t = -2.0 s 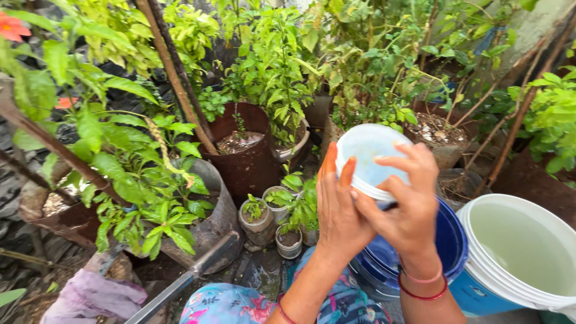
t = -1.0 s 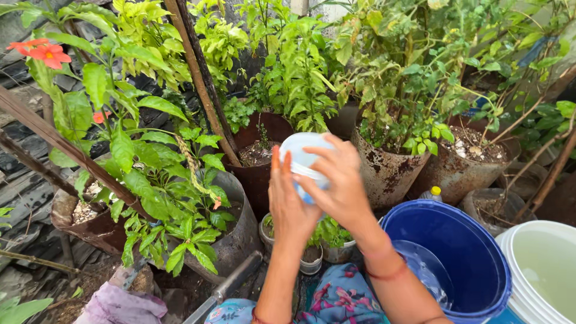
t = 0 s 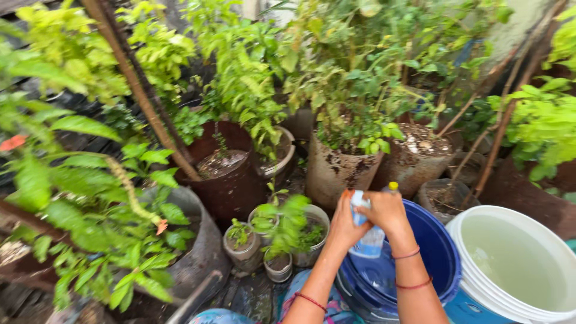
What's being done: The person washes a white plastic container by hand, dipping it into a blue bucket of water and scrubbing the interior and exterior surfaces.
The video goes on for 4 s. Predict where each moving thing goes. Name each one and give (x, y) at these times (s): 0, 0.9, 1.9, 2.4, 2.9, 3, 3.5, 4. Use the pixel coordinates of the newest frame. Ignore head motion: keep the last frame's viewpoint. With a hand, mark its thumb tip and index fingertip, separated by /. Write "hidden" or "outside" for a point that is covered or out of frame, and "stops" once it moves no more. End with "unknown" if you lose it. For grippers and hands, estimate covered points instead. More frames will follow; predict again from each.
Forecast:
small white and blue plastic container: (366, 225) (386, 281) (413, 204) (305, 201) (392, 255) (386, 272) (382, 276) (382, 237)
left hand: (372, 221)/(349, 191) (378, 283)/(370, 262) (420, 247)/(398, 225) (310, 197)/(280, 174) (390, 261)/(376, 233) (384, 270)/(366, 241) (369, 270)/(363, 258) (382, 257)/(371, 227)
right hand: (355, 207)/(362, 197) (370, 265)/(368, 265) (402, 229)/(424, 224) (291, 188)/(297, 179) (376, 240)/(377, 229) (374, 251)/(371, 244) (354, 248)/(350, 241) (377, 236)/(375, 230)

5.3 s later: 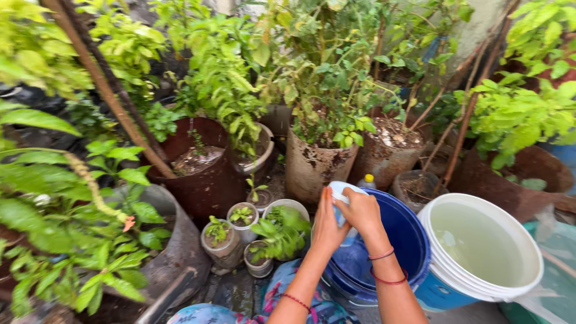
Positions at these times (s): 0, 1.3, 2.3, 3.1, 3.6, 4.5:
small white and blue plastic container: (346, 212) (365, 217) (263, 180) (363, 262) (362, 264) (376, 176)
left hand: (350, 219)/(326, 189) (368, 241)/(355, 209) (270, 181)/(242, 157) (359, 261)/(347, 235) (358, 264)/(348, 238) (379, 225)/(317, 156)
right hand: (333, 201)/(343, 196) (364, 218)/(358, 213) (257, 175)/(262, 168) (350, 243)/(348, 238) (348, 242)/(347, 242) (337, 186)/(368, 176)

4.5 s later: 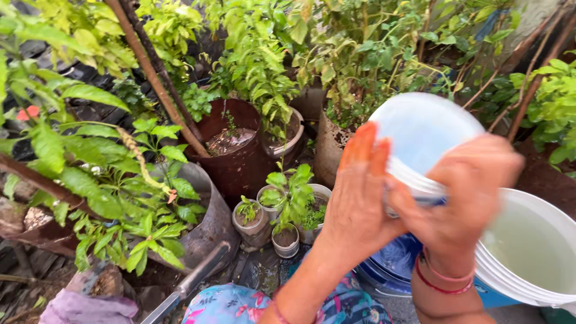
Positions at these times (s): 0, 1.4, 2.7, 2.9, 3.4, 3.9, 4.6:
small white and blue plastic container: (425, 157) (382, 265) (407, 181) (430, 141) (270, 194) (394, 228) (383, 267)
left hand: (423, 208)/(371, 133) (370, 257)/(367, 243) (414, 219)/(393, 168) (425, 218)/(423, 174) (270, 181)/(242, 159) (389, 243)/(379, 212) (382, 272)/(368, 246)
right hand: (383, 167)/(416, 158) (367, 250)/(366, 249) (397, 194)/(420, 186) (336, 144)/(361, 130) (256, 176)/(262, 165) (384, 223)/(386, 215) (364, 250)/(357, 245)

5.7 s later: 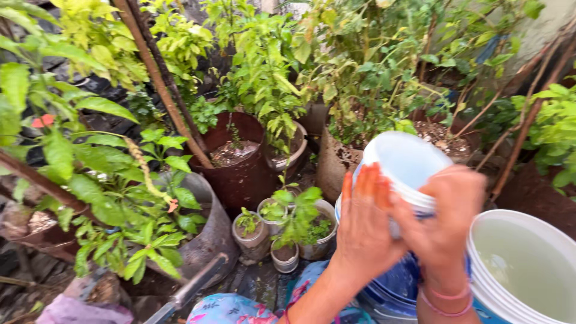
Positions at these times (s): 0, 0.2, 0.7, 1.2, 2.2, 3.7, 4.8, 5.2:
small white and blue plastic container: (405, 180) (377, 128) (249, 178) (283, 99) (388, 247) (395, 195) (335, 178) (289, 160)
left hand: (414, 222)/(377, 176) (360, 198)/(333, 146) (266, 188)/(226, 168) (279, 139)/(260, 118) (389, 261)/(372, 232) (399, 218)/(374, 179) (356, 201)/(322, 157) (284, 141)/(253, 121)
right hand: (393, 191)/(421, 194) (295, 125)/(311, 115) (246, 177)/(249, 167) (274, 123)/(288, 112) (380, 243)/(382, 230) (382, 199)/(396, 196) (333, 178)/(345, 170) (265, 135)/(268, 112)

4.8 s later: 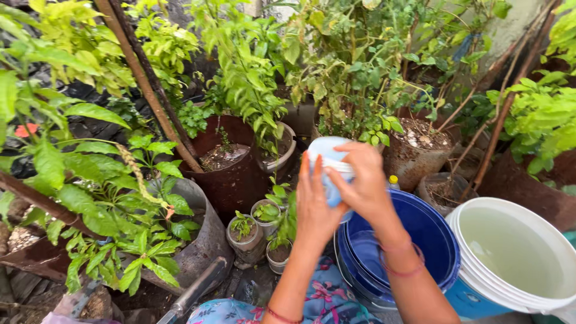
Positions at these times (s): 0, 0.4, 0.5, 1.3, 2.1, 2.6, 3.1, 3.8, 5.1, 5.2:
small white and blue plastic container: (331, 171) (284, 156) (296, 176) (382, 263) (386, 230) (413, 185) (389, 157) (433, 94) (386, 271) (385, 266)
left hand: (352, 193)/(317, 151) (278, 137)/(246, 119) (291, 164)/(265, 148) (372, 263)/(367, 245) (384, 249)/(377, 217) (418, 207)/(401, 170) (395, 159)/(374, 118) (441, 99)/(420, 44) (384, 276)/(374, 244) (384, 276)/(374, 244)
right hand: (329, 171)/(341, 162) (259, 132)/(261, 109) (275, 151)/(283, 143) (367, 250)/(363, 240) (380, 227)/(381, 221) (404, 198)/(411, 183) (378, 138)/(382, 124) (423, 65)/(446, 43) (375, 251)/(364, 247) (373, 247)/(364, 241)

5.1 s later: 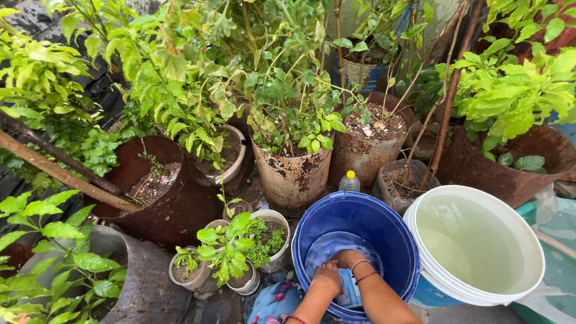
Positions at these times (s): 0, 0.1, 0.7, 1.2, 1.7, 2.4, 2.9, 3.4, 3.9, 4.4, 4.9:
small white and blue plastic container: (347, 286) (346, 281) (346, 233) outside (341, 243) (347, 284) (350, 272) (346, 245) (372, 283) (396, 110) (348, 277)
left hand: (345, 294)/(333, 258) (345, 293)/(332, 257) (351, 261)/(325, 226) (488, 323)/(477, 290) (343, 238)/(321, 203) (348, 289)/(334, 259) (348, 281)/(337, 246) (347, 267)/(328, 231) (386, 312)/(331, 265) (428, 138)/(409, 98) (357, 270)/(334, 238)
right hand: (333, 267)/(323, 262) (331, 263)/(322, 256) (346, 235)/(344, 225) (462, 269)/(548, 258) (331, 229)/(335, 215) (330, 265)/(331, 264) (335, 251)/(331, 246) (343, 240)/(344, 230) (347, 288)/(375, 295) (395, 99)/(407, 91) (336, 258)/(331, 246)

